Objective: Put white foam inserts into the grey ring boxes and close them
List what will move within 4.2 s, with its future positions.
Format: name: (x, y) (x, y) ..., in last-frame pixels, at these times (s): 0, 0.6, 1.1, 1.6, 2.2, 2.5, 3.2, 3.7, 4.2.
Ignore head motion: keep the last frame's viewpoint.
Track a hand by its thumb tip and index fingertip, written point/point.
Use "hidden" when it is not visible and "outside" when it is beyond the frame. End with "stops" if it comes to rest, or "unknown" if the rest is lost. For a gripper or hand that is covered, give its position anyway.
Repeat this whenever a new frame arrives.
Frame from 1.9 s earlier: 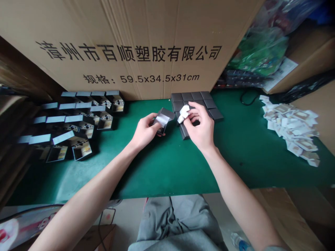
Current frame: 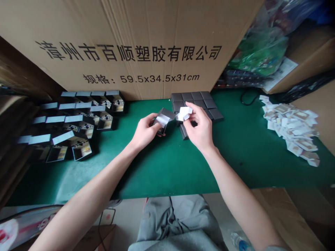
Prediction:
grey hinged ring box: (163, 121) (163, 121) (163, 120) (162, 120) (160, 116) (159, 116) (158, 116) (158, 114) (163, 112)
white foam insert: (184, 114) (181, 115) (182, 115) (178, 118) (176, 119) stops
left hand: (162, 125)/(163, 121) (163, 125)/(163, 121) (163, 125)/(163, 121) (162, 125)/(163, 120) (163, 123)/(165, 117) (162, 123)/(164, 117) (162, 123)/(164, 117) (157, 116)/(162, 113) (159, 117)/(165, 110)
right hand: (186, 117)/(184, 104) (185, 117)/(182, 107) (186, 117)/(182, 106) (179, 124)/(178, 111) (182, 122)/(175, 115) (174, 126)/(172, 112) (178, 124)/(172, 112) (178, 124)/(174, 113) (176, 125)/(172, 115)

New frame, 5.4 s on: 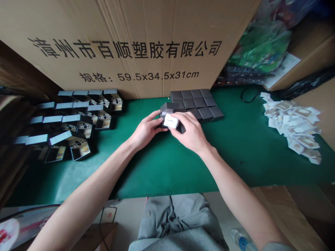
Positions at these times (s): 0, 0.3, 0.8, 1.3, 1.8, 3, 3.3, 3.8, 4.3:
grey hinged ring box: (167, 114) (168, 116) (168, 117) (168, 115) (156, 114) (152, 117) (152, 116) (152, 116) (150, 117)
left hand: (164, 119)/(167, 112) (166, 120)/(170, 113) (168, 120)/(171, 115) (168, 118)/(170, 115) (163, 115)/(161, 113) (158, 114)/(156, 117) (157, 112)/(154, 116) (154, 113)/(154, 114) (152, 112)/(152, 114)

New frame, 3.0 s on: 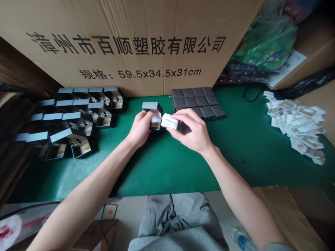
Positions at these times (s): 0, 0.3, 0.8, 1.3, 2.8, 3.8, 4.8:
grey hinged ring box: (153, 115) (152, 114) (153, 114) (150, 115) (166, 113) stops
left hand: (159, 112)/(157, 115) (158, 110)/(155, 114) (155, 111)/(154, 112) (153, 110)/(153, 112) (165, 126)/(168, 103) (161, 128)/(167, 103) (166, 121)/(166, 102)

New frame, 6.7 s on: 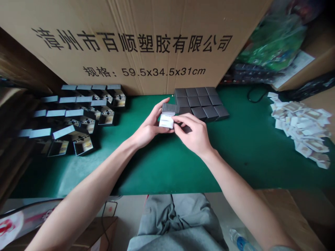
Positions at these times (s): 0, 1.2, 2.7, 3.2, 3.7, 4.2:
grey hinged ring box: (168, 116) (169, 114) (173, 115) (173, 116) (175, 116) (176, 118)
white foam insert: (166, 122) (168, 122) (171, 121) (171, 122) (173, 122) (173, 125)
left hand: (170, 131)/(169, 98) (166, 120)/(166, 94) (171, 131)/(173, 103) (173, 132)/(174, 103) (177, 129)/(176, 106) (175, 128)/(175, 107)
right hand: (177, 124)/(170, 121) (175, 125)/(168, 119) (176, 118)/(176, 117) (175, 119)/(181, 111) (178, 117)/(182, 108) (177, 118)/(178, 111)

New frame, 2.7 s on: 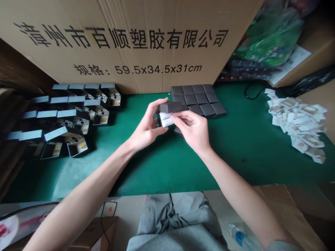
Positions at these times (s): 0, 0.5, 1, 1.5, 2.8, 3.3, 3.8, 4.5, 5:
left hand: (167, 130)/(169, 101) (170, 132)/(169, 102) (173, 128)/(171, 104) (171, 127)/(171, 106) (165, 114)/(168, 113) (169, 119)/(171, 113) (174, 124)/(174, 118) (174, 123)/(172, 116) (172, 117)/(168, 120)
right hand: (172, 117)/(172, 116) (171, 118)/(177, 109) (173, 115)/(178, 106) (172, 117)/(173, 110) (169, 123)/(169, 106) (170, 120)/(169, 109) (173, 119)/(171, 110) (174, 116)/(173, 109) (179, 118)/(178, 116)

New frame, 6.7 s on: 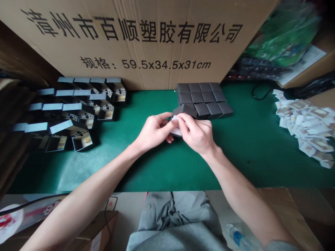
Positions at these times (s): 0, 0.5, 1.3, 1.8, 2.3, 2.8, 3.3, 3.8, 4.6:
grey hinged ring box: (180, 119) (177, 115) (179, 115) (179, 115) (180, 117) (173, 116) (176, 120) (175, 122) (168, 122)
white foam insert: (176, 126) (174, 124) (175, 123) (175, 124) (178, 125) (171, 121) (173, 128) (173, 130) (168, 130)
left hand: (181, 120)/(175, 124) (177, 116)/(174, 122) (179, 118)/(175, 120) (180, 120)/(175, 119) (185, 123)/(177, 122) (174, 112)/(168, 122) (177, 115)/(172, 123) (176, 118)/(174, 117) (178, 119)/(172, 120)
right hand: (180, 121)/(176, 117) (179, 121)/(173, 119) (182, 119)/(176, 112) (180, 120)/(173, 115) (185, 120)/(184, 121) (186, 119)/(186, 110) (180, 117)/(179, 112) (178, 120)/(178, 109) (175, 127)/(173, 106)

